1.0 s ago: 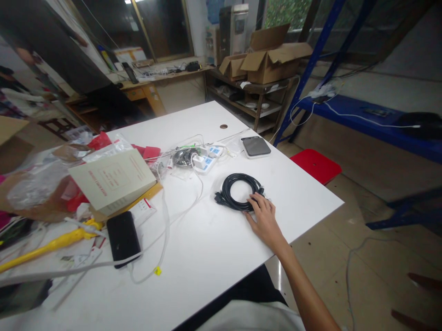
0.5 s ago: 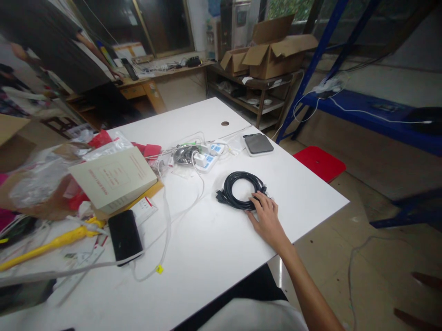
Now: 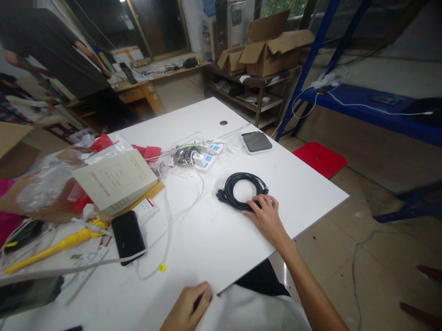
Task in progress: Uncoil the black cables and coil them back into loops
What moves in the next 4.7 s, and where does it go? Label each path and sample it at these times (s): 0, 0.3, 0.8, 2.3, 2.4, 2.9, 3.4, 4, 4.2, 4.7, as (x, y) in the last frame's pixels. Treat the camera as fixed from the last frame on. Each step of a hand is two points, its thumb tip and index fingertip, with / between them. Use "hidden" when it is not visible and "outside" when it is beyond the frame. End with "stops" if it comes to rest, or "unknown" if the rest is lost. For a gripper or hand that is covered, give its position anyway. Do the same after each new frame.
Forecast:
black cable: (244, 190) (247, 183) (247, 176) (214, 242) (222, 231) (240, 237) (203, 251) (193, 248) (197, 245) (204, 233)
left hand: (214, 283)/(211, 299) (206, 269)/(208, 286) (199, 264)/(203, 280) (176, 249)/(190, 242) (170, 251)/(183, 244) (161, 251)/(173, 249) (177, 247)/(193, 239) (171, 247)/(176, 253) (176, 243)/(186, 249) (196, 248)/(190, 238)
right hand: (245, 209)/(247, 203) (244, 201)/(247, 196) (246, 188)/(247, 187) (269, 214)/(260, 219) (297, 204)/(288, 211) (393, 205)/(365, 210) (230, 247)/(222, 251) (205, 278)/(199, 276) (214, 268)/(205, 270) (226, 246)/(217, 246)

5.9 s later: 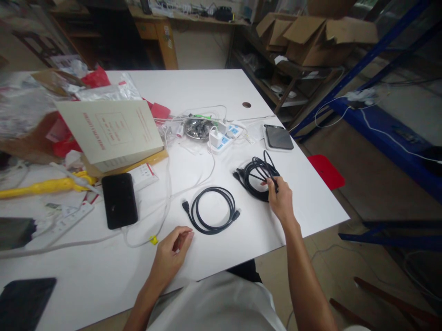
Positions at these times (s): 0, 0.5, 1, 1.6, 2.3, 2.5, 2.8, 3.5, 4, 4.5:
black cable: (263, 174) (296, 171) (240, 218) (240, 232) (323, 261) (331, 262) (275, 252) (214, 246) (211, 232) (207, 216)
left hand: (193, 237)/(192, 234) (191, 236)/(191, 234) (200, 240)/(203, 231) (198, 235)/(204, 238) (190, 242)/(196, 238) (194, 243)/(199, 239) (207, 246)/(214, 239) (192, 235)/(207, 234) (191, 223)/(202, 225) (192, 214)/(190, 204)
right hand: (268, 180)/(266, 183) (323, 168)/(307, 178) (230, 231)/(235, 237) (259, 235)/(247, 234) outside/(436, 278) outside/(438, 281) (369, 260)/(331, 247) (206, 283)/(213, 273) (203, 258)/(209, 253) (205, 239)/(208, 235)

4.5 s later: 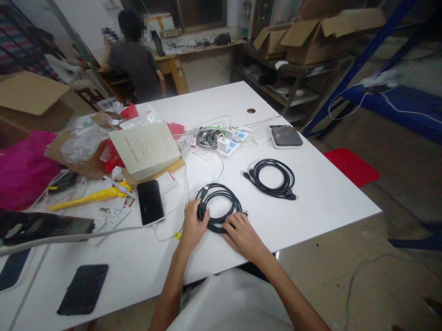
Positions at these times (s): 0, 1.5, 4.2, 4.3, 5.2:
black cable: (273, 177) (273, 177) (276, 175) (277, 175) (314, 148)
left hand: (207, 210)/(206, 201) (211, 211)/(210, 199) (280, 195)/(276, 190) (281, 194)/(277, 190) (303, 129)/(298, 137)

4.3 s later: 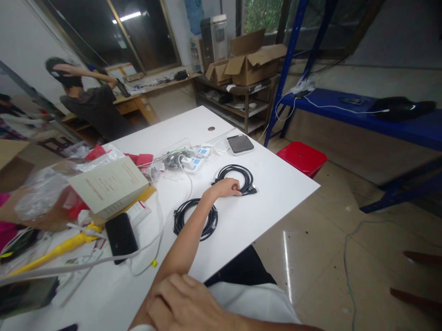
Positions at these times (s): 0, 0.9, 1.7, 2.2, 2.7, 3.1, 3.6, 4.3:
black cable: (235, 179) (229, 155) (238, 201) (251, 212) (256, 219) (218, 209) (190, 207) (197, 214)
left hand: (241, 195)/(238, 193) (207, 146)/(212, 150) (246, 232)/(250, 224) (205, 237)/(226, 220) (222, 238)/(227, 238) (186, 234)/(193, 234) (119, 229)/(129, 226) (124, 231)/(136, 228)

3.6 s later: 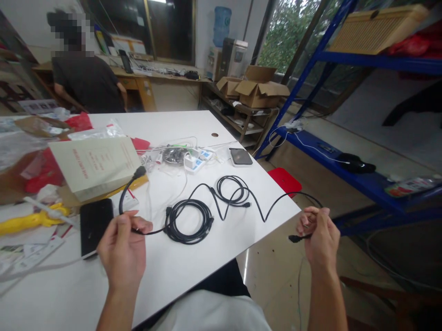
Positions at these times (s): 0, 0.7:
black cable: (221, 206) (226, 214)

